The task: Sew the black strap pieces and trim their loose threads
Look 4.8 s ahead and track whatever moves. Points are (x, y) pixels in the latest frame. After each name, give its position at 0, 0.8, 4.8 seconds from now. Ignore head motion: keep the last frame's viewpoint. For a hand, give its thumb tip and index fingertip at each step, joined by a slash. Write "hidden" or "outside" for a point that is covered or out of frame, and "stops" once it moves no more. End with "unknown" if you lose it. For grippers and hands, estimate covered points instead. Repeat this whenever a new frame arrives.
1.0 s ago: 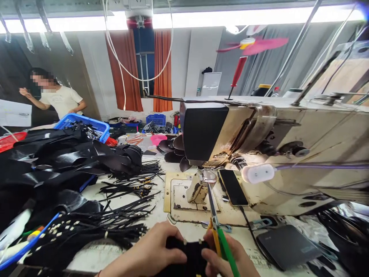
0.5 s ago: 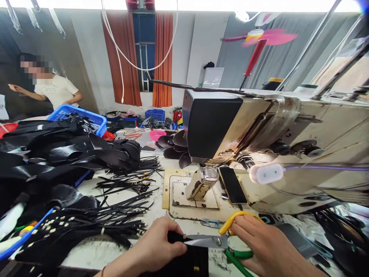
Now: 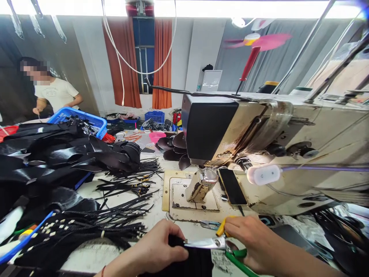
scissors with yellow and green handles: (219, 243) (229, 245) (170, 234)
black strap piece with gold buckle: (191, 260) (191, 256) (158, 194)
left hand: (183, 257)/(182, 241) (189, 261)/(189, 254) (128, 242)/(128, 219)
right hand: (248, 247)/(232, 243) (262, 255)/(244, 248) (182, 240)/(175, 232)

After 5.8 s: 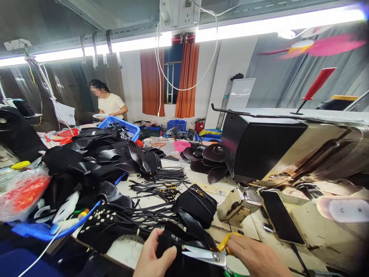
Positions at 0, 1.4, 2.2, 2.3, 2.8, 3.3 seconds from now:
scissors with yellow and green handles: hidden (211, 233) (206, 242) (208, 243) (211, 248) (224, 250)
black strap piece with gold buckle: (180, 250) (182, 253) (177, 258) (178, 260) (183, 263) (190, 260)
left hand: (177, 245)/(171, 240) (175, 259)/(170, 244) (165, 267)/(164, 256) (167, 268)/(165, 255) outside/(169, 262) outside/(188, 275)

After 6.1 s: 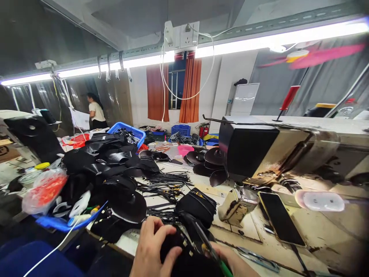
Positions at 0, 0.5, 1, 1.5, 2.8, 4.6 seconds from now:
scissors with yellow and green handles: hidden (209, 241) (215, 252) (217, 254) (225, 253) (221, 246)
black strap piece with gold buckle: (182, 252) (187, 251) (189, 252) (189, 254) (191, 251) (184, 243)
left hand: (174, 242)/(174, 230) (189, 253)/(186, 249) (183, 245)/(178, 251) (187, 250)/(183, 256) (185, 250)/(184, 236) (179, 250)/(175, 234)

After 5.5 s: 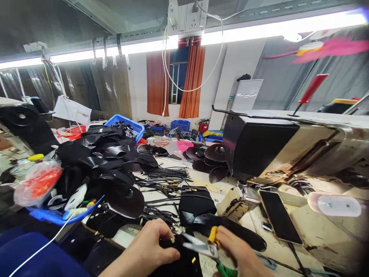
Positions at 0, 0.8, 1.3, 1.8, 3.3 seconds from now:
scissors with yellow and green handles: (211, 251) (215, 239) (221, 229) hidden (228, 247)
black strap piece with gold buckle: (183, 258) (189, 260) (191, 255) stops
left hand: (175, 256)/(172, 248) (181, 267)/(179, 258) (184, 268)/(181, 254) (187, 249)/(184, 252) (187, 260)/(185, 255)
right hand: outside/(210, 252) (233, 242)/(229, 236) (217, 254)/(224, 251) unknown

